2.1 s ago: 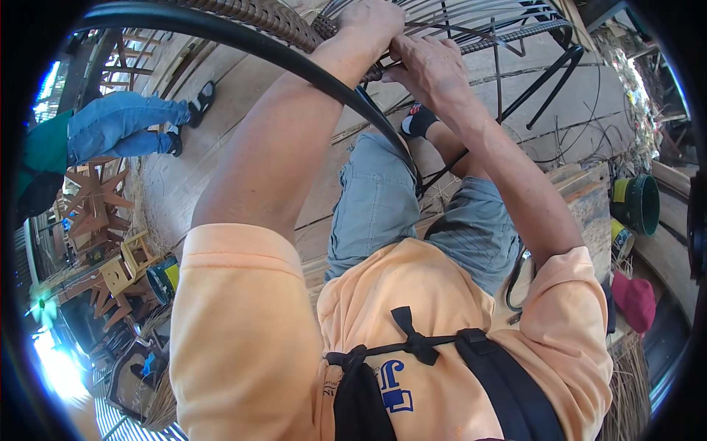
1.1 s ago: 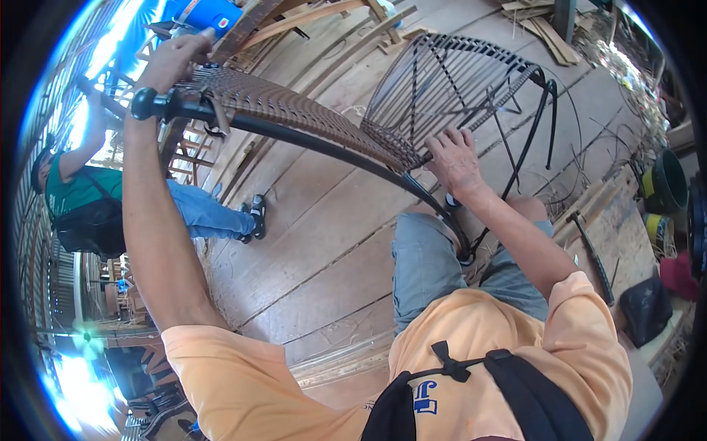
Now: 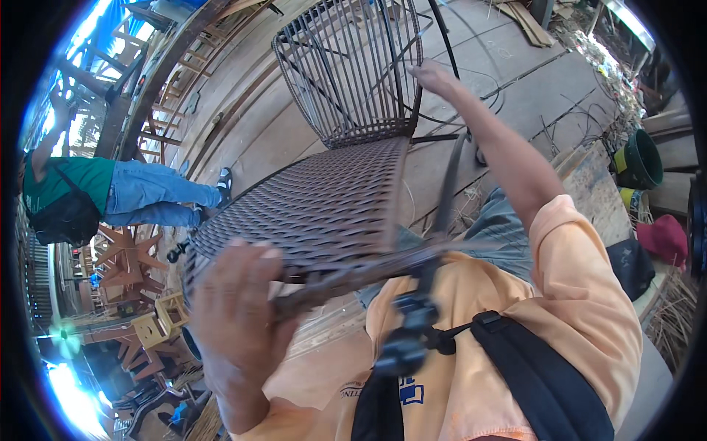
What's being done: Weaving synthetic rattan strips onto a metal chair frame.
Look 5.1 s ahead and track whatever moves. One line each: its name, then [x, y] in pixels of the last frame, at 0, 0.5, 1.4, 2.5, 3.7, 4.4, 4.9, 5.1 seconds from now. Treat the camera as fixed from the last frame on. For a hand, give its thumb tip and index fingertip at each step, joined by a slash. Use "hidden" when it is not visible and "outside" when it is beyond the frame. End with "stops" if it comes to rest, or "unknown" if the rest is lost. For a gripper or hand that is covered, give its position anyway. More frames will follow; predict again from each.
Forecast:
metal chair with brown woven backrest: [348, 171] [431, 194] [417, 178] [430, 143] [437, 161] stops
long brown synthetic rattan strip: [398, 61] [398, 61] [398, 61] [434, 47] [440, 81] [439, 81] [436, 84] [430, 88]
left hand: [306, 307]/[271, 257] [451, 349]/[489, 305] [505, 308]/[525, 257] [414, 94]/[405, 84] [429, 98]/[431, 96] [427, 102]/[432, 99] [426, 103]/[431, 99] [424, 101]/[425, 99]
right hand: [405, 66]/[418, 75] [582, 181]/[539, 165] [569, 137]/[538, 129] [492, 137]/[490, 142] [444, 97]/[441, 100] [449, 71]/[444, 85] [448, 73]/[438, 84] [440, 69]/[437, 83]

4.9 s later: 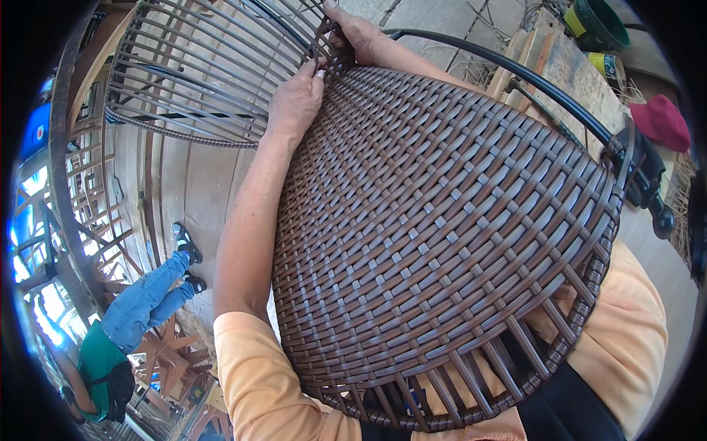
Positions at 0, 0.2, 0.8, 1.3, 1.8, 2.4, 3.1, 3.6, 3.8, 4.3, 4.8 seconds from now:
metal chair with brown woven backrest: [376, 138] [368, 138] [368, 145] [358, 148] [345, 161] stops
long brown synthetic rattan strip: [318, 42] [311, 52] [308, 81] [306, 89] [230, 205] [196, 297] [195, 368] [188, 268] [89, 220] [234, 265] [122, 123]
left hand: [319, 73]/[323, 62] [314, 75]/[315, 68] [305, 96]/[310, 78] [301, 126]/[303, 124] [231, 219]/[244, 215] [142, 366]/[155, 335] [153, 229]/[172, 217] outside [159, 389]/[157, 378] [244, 276]/[251, 251] [253, 280]/[249, 260]
right hand: [327, 15]/[323, 35] [312, 17]/[321, 34] [344, 56]/[323, 58] [524, 114]/[515, 118] outside [147, 151]/[186, 120] [124, 326]/[106, 290] [264, 143]/[278, 123] [117, 215]/[148, 194] [53, 310]/[62, 273] unknown

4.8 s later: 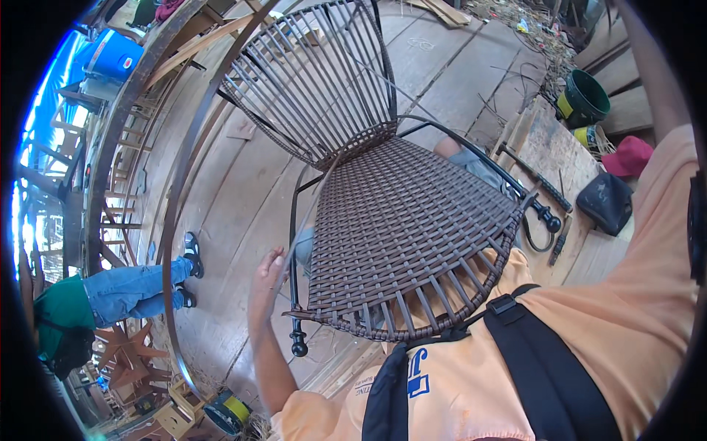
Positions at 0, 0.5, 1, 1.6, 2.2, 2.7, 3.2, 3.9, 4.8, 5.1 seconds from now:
metal chair with brown woven backrest: [384, 185] [384, 185] [384, 185] [387, 177] [383, 188] [387, 186] [374, 190] [373, 188] [373, 192] [372, 195]
long brown synthetic rattan strip: [204, 105] [416, 54] [348, 62] [369, 75] [383, 61] [373, 76] [357, 86] [362, 78] [346, 78] [347, 80]
left hand: [279, 256]/[276, 247] [275, 229]/[284, 218] [270, 234]/[280, 225] [345, 154]/[335, 140] [360, 100]/[357, 98] [354, 88]/[343, 71] [337, 103]/[335, 101] [340, 101]/[338, 96] [332, 104]/[333, 103] [330, 104]/[318, 88]
right hand: [543, 16]/[550, 21] [456, 60]/[461, 57] [383, 64]/[381, 59] [396, 111]/[388, 109] [382, 127]/[368, 119] [379, 126]/[370, 119] [367, 128]/[356, 121] [353, 118]/[350, 121] [354, 125]/[340, 115] [351, 132]/[345, 129]

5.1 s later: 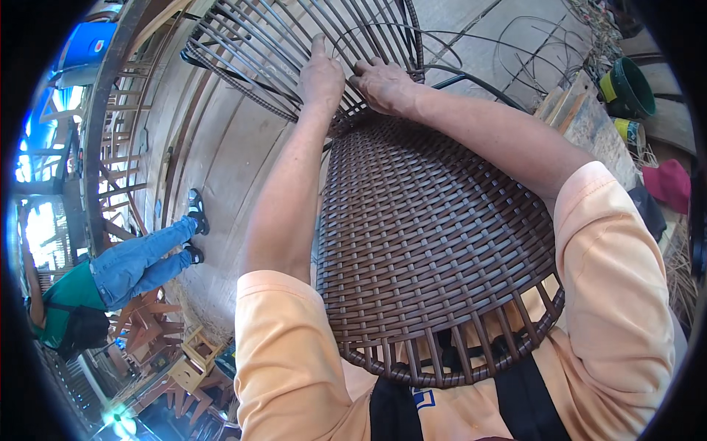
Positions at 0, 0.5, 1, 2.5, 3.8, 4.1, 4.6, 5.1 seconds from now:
long brown synthetic rattan strip: [359, 28] [334, 39] [344, 32] [313, 68] [266, 107] [242, 201] [269, 169] [297, 139]
left hand: [336, 57]/[321, 37] [318, 72]/[321, 72] [321, 62]/[308, 43] [298, 111]/[294, 104] [155, 278]/[157, 265] [188, 437]/[189, 436] [214, 268]/[214, 257] [226, 237]/[227, 225]
right hand: [364, 92]/[356, 87] [351, 88]/[337, 83] [354, 104]/[351, 100] [339, 104]/[323, 100] [335, 110]/[320, 106] [300, 133]/[287, 132] [165, 406]/[163, 429] [390, 11]/[413, 20]

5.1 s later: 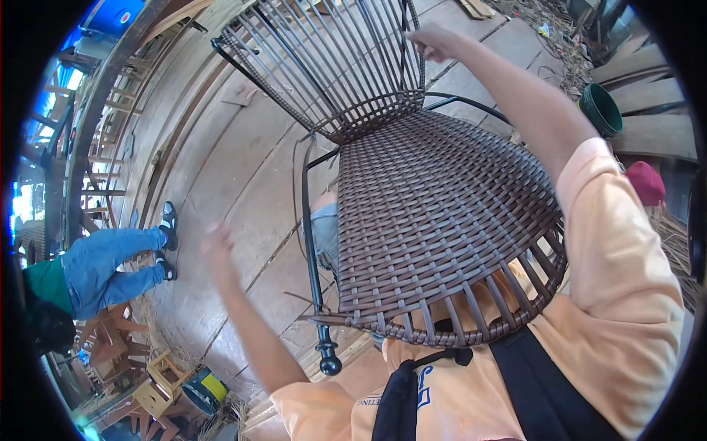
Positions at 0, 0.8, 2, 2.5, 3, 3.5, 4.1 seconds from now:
metal chair with brown woven backrest: [403, 165] [404, 166] [393, 183] [391, 180] [389, 182] [385, 184] [390, 180]
long brown synthetic rattan strip: [300, 143] [306, 146] [303, 164] [317, 131] [322, 134] [323, 137] [292, 161]
left hand: [217, 232]/[217, 223] [295, 117]/[307, 123] [264, 137]/[274, 147] [331, 142]/[328, 120] [330, 145]/[336, 128] [326, 145]/[337, 129] [339, 82]/[344, 70]
right hand: [399, 36]/[416, 47] [419, 90]/[423, 96] [384, 111]/[360, 108] [388, 114]/[379, 113] [376, 124]/[366, 116] [381, 124]/[377, 122] [374, 122]/[362, 122]

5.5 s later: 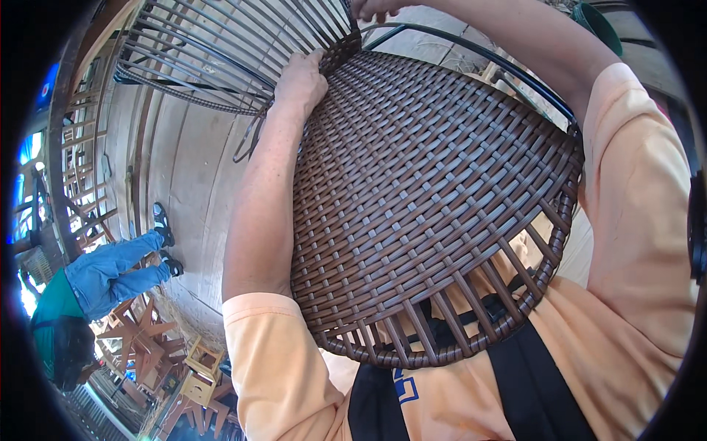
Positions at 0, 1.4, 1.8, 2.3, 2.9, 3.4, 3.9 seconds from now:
metal chair with brown woven backrest: [359, 127] [367, 127] [372, 128] [371, 130] [365, 125] [344, 125] [353, 129]
long brown synthetic rattan strip: [245, 141] [245, 141] [245, 141] [245, 141] [245, 141] [267, 114] [274, 112]
left hand: [314, 73]/[322, 51] [335, 58]/[345, 37] [335, 61]/[351, 38] [338, 58]/[354, 38] [323, 54]/[324, 40] [254, 112]/[248, 119] [265, 118]/[264, 132]
right hand: [361, 17]/[359, 19] [352, 37]/[351, 48] [357, 32]/[352, 47] [351, 37]/[348, 48] [348, 38]/[359, 44] [332, 52]/[306, 49] [335, 64]/[311, 58]

